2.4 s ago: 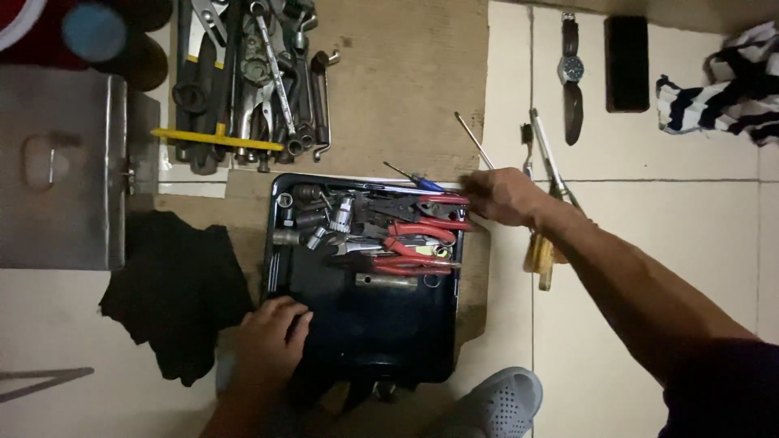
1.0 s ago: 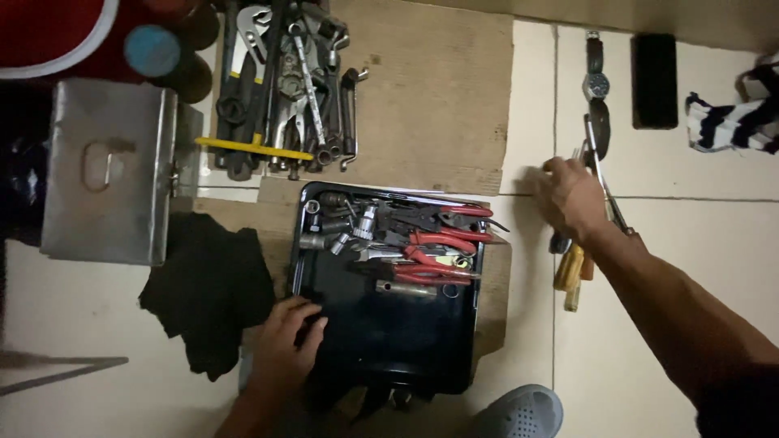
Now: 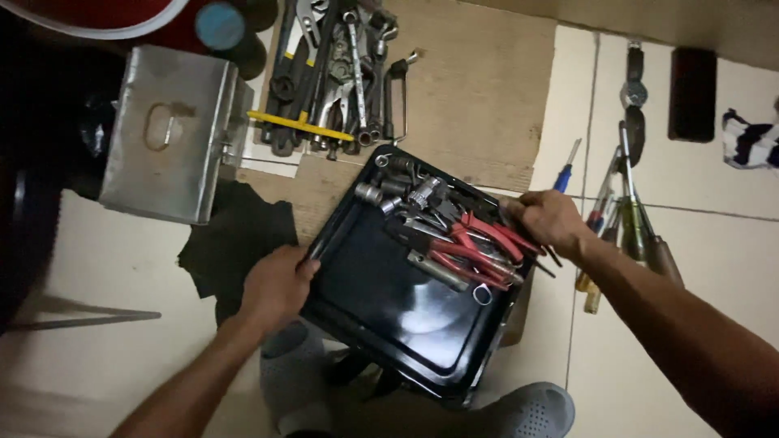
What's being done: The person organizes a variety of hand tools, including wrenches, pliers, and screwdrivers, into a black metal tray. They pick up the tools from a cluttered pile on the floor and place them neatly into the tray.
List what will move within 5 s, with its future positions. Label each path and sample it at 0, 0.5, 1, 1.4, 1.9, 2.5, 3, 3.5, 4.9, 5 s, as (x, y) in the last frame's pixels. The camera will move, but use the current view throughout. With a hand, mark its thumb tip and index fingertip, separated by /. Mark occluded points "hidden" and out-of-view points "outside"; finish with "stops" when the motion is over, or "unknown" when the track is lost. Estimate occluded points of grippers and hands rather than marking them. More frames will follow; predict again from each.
black metal tray: (416, 275) (430, 252) (438, 243) (431, 248) stops
bunch of offset and L-shaped wrenches: (394, 100) (394, 100) (394, 100) (394, 100) (394, 100) (377, 78) (381, 83) (391, 95) (398, 242) (395, 242)
left hand: (316, 259)/(307, 250) (365, 182)/(351, 182) (369, 170)/(379, 155) (304, 221)/(271, 182) (308, 228)/(271, 192) (305, 227)/(271, 192) (305, 225)/(271, 191) (305, 226)/(271, 192) (366, 275)/(360, 224) (363, 282)/(362, 222)
right hand: (500, 210)/(501, 213) (537, 268)/(532, 285) (534, 275)/(529, 287) (418, 131)/(435, 120) (372, 116)/(406, 89) (348, 86)/(396, 70) (354, 97)/(398, 76) (383, 107)/(401, 93) (394, 262)/(410, 239) (392, 260)/(410, 232)

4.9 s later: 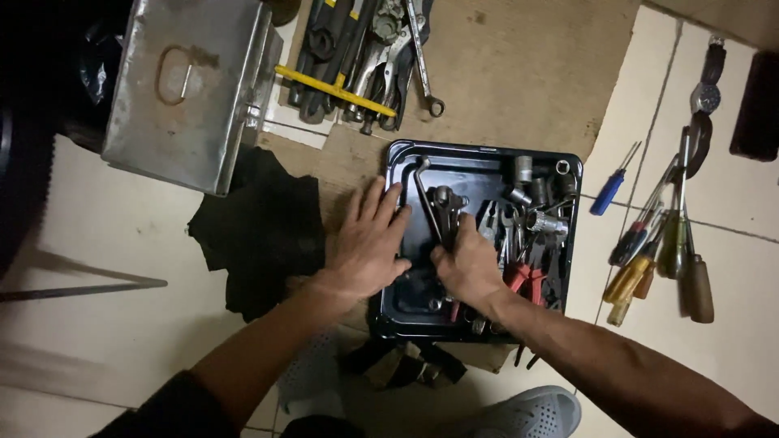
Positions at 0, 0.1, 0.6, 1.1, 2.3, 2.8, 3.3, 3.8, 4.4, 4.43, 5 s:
bunch of offset and L-shaped wrenches: (443, 231) (440, 231) (424, 236) (418, 235) (420, 215) (418, 213) (426, 215) (425, 218) (421, 210) (422, 209) (419, 219)
tubular metal socket wrench: hidden hidden hidden (374, 248) hidden hidden (397, 288) (440, 240) (490, 185) (499, 178) (470, 160)
left hand: (407, 263)/(408, 207) (402, 269)/(409, 205) (397, 275)/(419, 220) (391, 276)/(375, 201) (423, 290)/(409, 244) (414, 280)/(405, 250) (405, 317)/(402, 246) (401, 322)/(400, 264) (456, 286)/(464, 214) (451, 285)/(463, 221) (417, 258)/(415, 205)
right hand: (437, 252)/(456, 228) (435, 250)/(457, 221) (417, 263)/(440, 215) (421, 254)/(412, 224) (422, 221)/(446, 183) (411, 220)/(433, 202) (443, 227)/(459, 223) (437, 246)/(447, 238) (500, 211)/(497, 193) (506, 203)/(504, 184) (488, 162)/(488, 162)

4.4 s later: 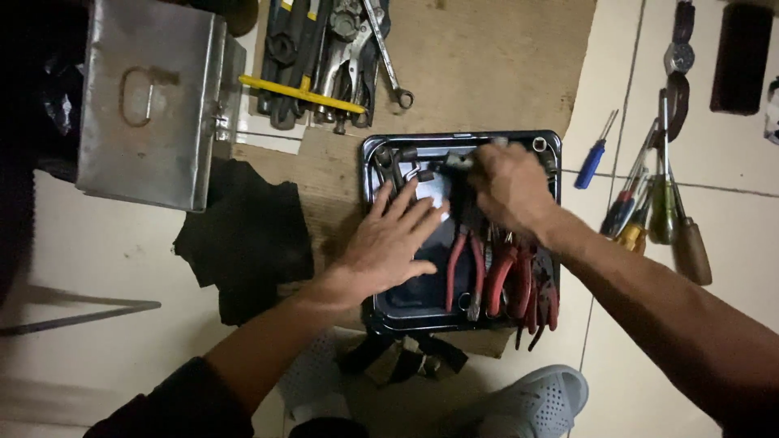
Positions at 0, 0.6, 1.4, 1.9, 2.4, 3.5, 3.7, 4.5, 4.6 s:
tubular metal socket wrench: (469, 161) (436, 146) (447, 142) stops
long silver ring wrench: (382, 39) (382, 39) (358, 10) (340, 6) outside (495, 94) (438, 181) (424, 228) (412, 228)
notched round metal socket: (344, 24) (344, 24) (344, 24) (344, 24) (347, 21) (500, 143) (537, 173) stops
left hand: (432, 272)/(436, 208) (395, 250)/(386, 197) (336, 209)/(309, 167) (334, 204)/(309, 163) (337, 209)/(317, 169) (343, 211)/(324, 177) (339, 213)/(317, 176) stops
right hand: (477, 185)/(473, 166) (453, 146)/(453, 145) (381, 65)/(385, 50) (351, 34)/(354, 41) (335, 42)/outside (501, 133)/(504, 130) (443, 202)/(447, 212) (444, 257)/(443, 239) (433, 240)/(434, 223)

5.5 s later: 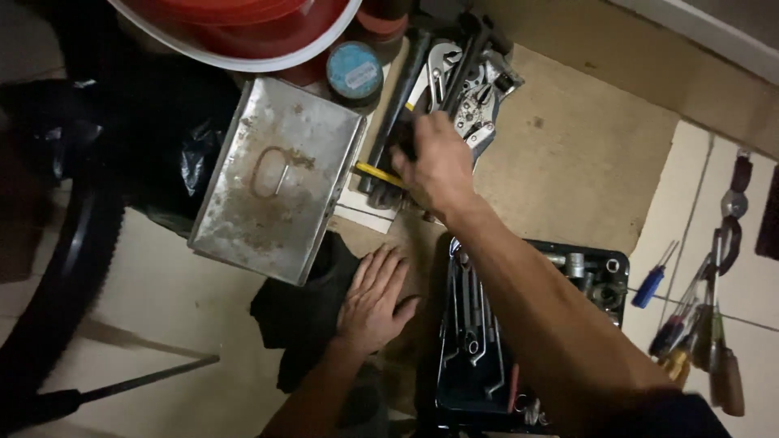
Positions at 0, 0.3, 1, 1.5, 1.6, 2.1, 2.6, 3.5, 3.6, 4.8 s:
dark round socket: (408, 136) (521, 221) (531, 279) hidden hidden hidden hidden hidden hidden (534, 276)
yellow T-handle wrench: (396, 179) (396, 179) (396, 179) (396, 179) (396, 179) (396, 179) (396, 179) (418, 174) (428, 172) (365, 383)
small dark hammer: (461, 80) (461, 80) (461, 80) (461, 80) (461, 80) (457, 84) (456, 74) (457, 72) (458, 72) (364, 248)
left hand: (419, 295)/(408, 260) (420, 295)/(409, 259) (427, 303)/(416, 266) (426, 299)/(415, 261) (425, 298)/(413, 260) (417, 295)/(408, 258) (414, 297)/(404, 260) (414, 295)/(403, 256) (413, 296)/(403, 257) (369, 267)/(351, 246)
right hand: (399, 158)/(419, 129) (487, 231)/(516, 207) (521, 303)/(538, 280) (463, 180)/(484, 176) (435, 155)/(461, 152) (423, 136)/(449, 116) (443, 114)/(457, 100) (443, 103)/(441, 104) (450, 98)/(436, 97) (447, 232)/(460, 231)

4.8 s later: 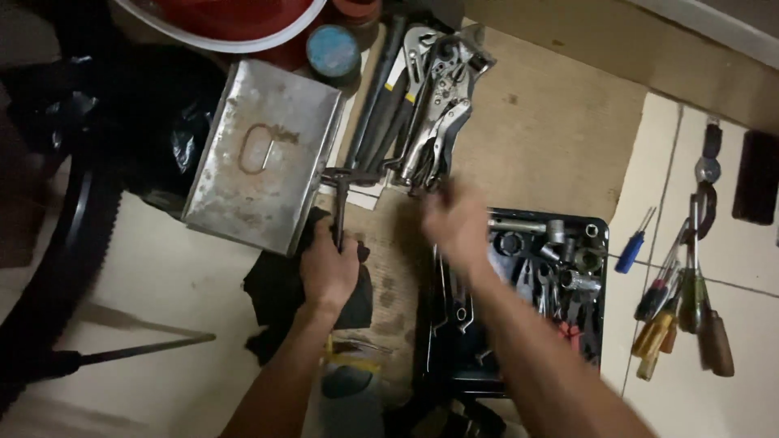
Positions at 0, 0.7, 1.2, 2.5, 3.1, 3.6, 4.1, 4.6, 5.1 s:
silver locking pliers: (439, 122) (434, 113) (443, 125) (496, 312) (506, 307) (505, 303) (493, 299) (513, 326) (488, 302)
dark locking pliers: (453, 136) (448, 118) (457, 121) (481, 338) (477, 313) (470, 301) (469, 292) (487, 291) (471, 290)
left hand: (350, 241)/(335, 224) (362, 278)/(339, 243) (362, 276)/(341, 242) (510, 317)/(494, 305) (507, 302)/(498, 306) (484, 314)/(475, 321) (471, 318)/(449, 289) (512, 328)/(488, 306) (521, 380)/(535, 310)
right hand: (421, 202)/(435, 203) (409, 163)/(444, 147) (447, 170)/(467, 145) (510, 377)/(510, 343) (497, 352)/(504, 344) (520, 350)/(520, 338) (535, 348)/(526, 340) (593, 377)/(568, 374) (508, 379)/(513, 318)

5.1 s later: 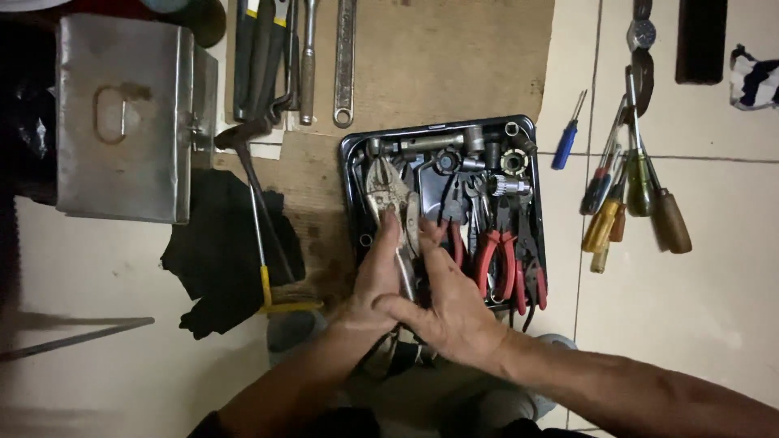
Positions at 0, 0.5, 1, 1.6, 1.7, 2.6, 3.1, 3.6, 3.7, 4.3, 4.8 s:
silver locking pliers: (394, 223) (442, 215) (433, 217) (437, 224) stops
groove-joint pliers with black and yellow handles: (265, 18) (265, 18) (265, 18) (265, 18) (265, 18) (271, 18) (458, 234) (483, 239) (484, 236) (477, 216) (476, 225)
left hand: (402, 297)/(399, 220) (393, 267)/(374, 242) (345, 199)/(337, 181) (278, 82)/(275, 89) (285, 88)/(280, 91) (282, 49)/(277, 69) (466, 267)/(443, 254) (467, 269)/(469, 259) (463, 279)/(465, 258) (445, 305)/(457, 264) (442, 304)/(435, 238)
right hand: (390, 299)/(414, 234) (420, 272)/(446, 245) (439, 280)/(443, 231) (517, 312)/(521, 292) (512, 307)/(516, 287) (528, 304)/(530, 285) (489, 293)/(479, 274) (463, 311)/(481, 278) (461, 297)/(479, 271) (483, 287)/(502, 259) (533, 266)/(551, 252)

